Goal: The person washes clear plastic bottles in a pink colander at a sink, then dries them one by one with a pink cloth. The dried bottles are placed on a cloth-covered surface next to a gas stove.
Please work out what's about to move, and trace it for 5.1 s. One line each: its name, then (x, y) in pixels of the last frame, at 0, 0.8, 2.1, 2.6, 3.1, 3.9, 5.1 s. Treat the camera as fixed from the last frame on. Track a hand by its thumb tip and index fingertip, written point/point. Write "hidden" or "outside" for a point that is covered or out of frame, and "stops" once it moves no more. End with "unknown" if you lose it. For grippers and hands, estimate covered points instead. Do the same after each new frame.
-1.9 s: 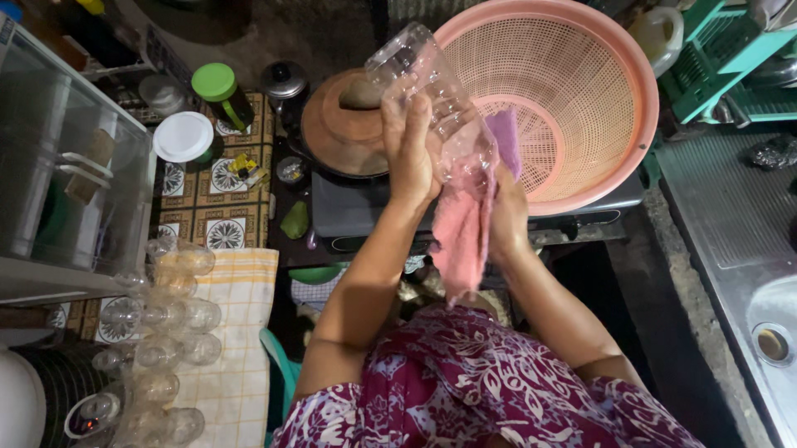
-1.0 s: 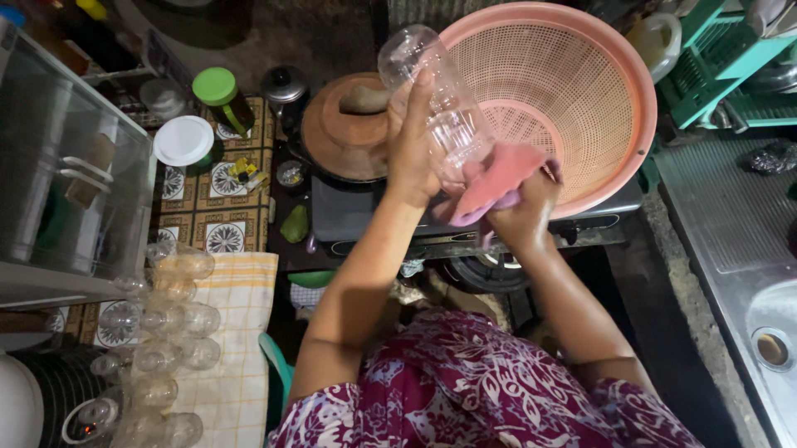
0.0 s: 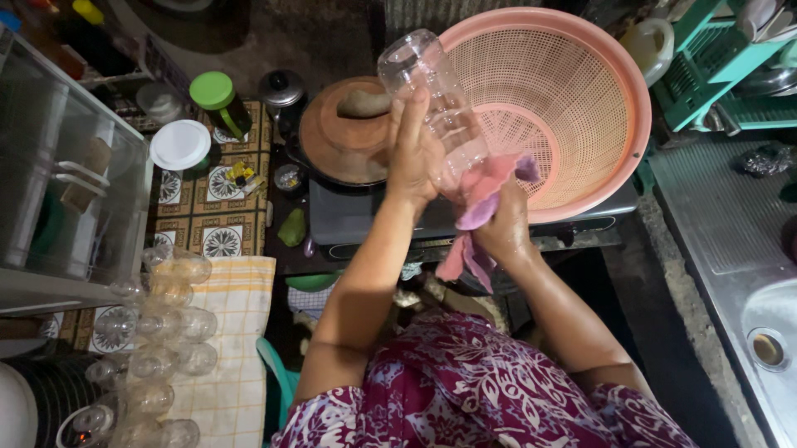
clear plastic bottle: (436, 112) (453, 105) (468, 170) (464, 159) (440, 102) (466, 116) (464, 140)
pink and purple cloth: (483, 209) (470, 149) (466, 129) (503, 81) (453, 151) (498, 102) (514, 111)
left hand: (421, 96)/(430, 78) (441, 141)/(434, 114) (465, 174)/(462, 146) (475, 164)/(453, 104) (437, 109)/(412, 73) (470, 156)/(438, 95) (481, 130)/(463, 94)
right hand: (465, 200)/(471, 185) (439, 182)/(454, 169) (463, 115)/(471, 90) (530, 80)/(533, 85) (431, 181)/(446, 157) (491, 102)/(514, 59) (485, 100)/(497, 61)

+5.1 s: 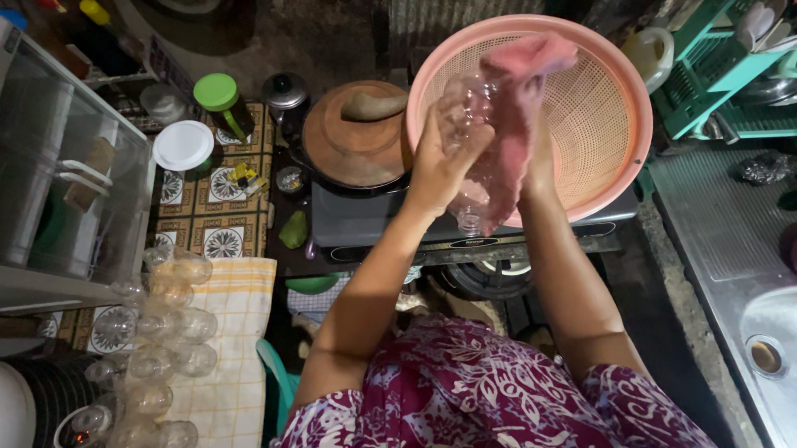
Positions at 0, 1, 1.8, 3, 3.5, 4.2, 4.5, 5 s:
clear plastic bottle: (468, 143) (425, 85) (439, 90) (472, 133) (498, 157) (471, 104) (475, 100) (489, 127)
pink and purple cloth: (518, 115) (472, 188) (479, 185) (496, 108) (537, 96) (486, 148) (496, 143) (512, 115)
left hand: (485, 133)/(467, 97) (378, 78)/(401, 36) (435, 100)/(410, 41) (502, 149)/(468, 72) (519, 192)/(486, 94) (452, 110)/(427, 69) (459, 114)/(450, 66) (466, 126)/(467, 88)
right hand: (489, 104)/(501, 66) (463, 177)/(448, 184) (504, 161)/(483, 171) (471, 125)/(511, 56) (560, 70)/(558, 64) (472, 168)/(513, 118) (456, 168)/(483, 128) (499, 107)/(543, 50)

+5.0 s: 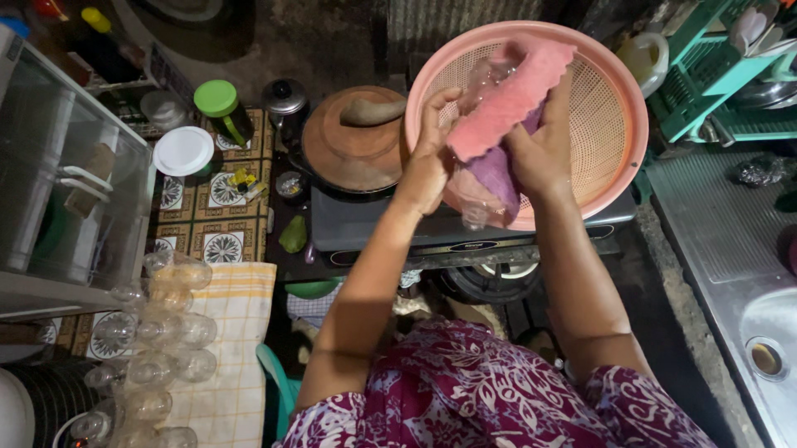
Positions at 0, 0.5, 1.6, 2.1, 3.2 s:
clear plastic bottle: (486, 131) (489, 142) (418, 67) (449, 69) (465, 75)
pink and purple cloth: (508, 118) (546, 117) (466, 183) (501, 237) (489, 236)
left hand: (464, 129)/(464, 93) (503, 159)/(477, 91) (413, 40)/(403, 39) (463, 65)/(437, 9) (493, 79)/(452, 25)
right hand: (495, 110)/(538, 55) (563, 101)/(538, 83) (452, 212)/(462, 166) (457, 182)/(471, 158) (472, 159)/(463, 166)

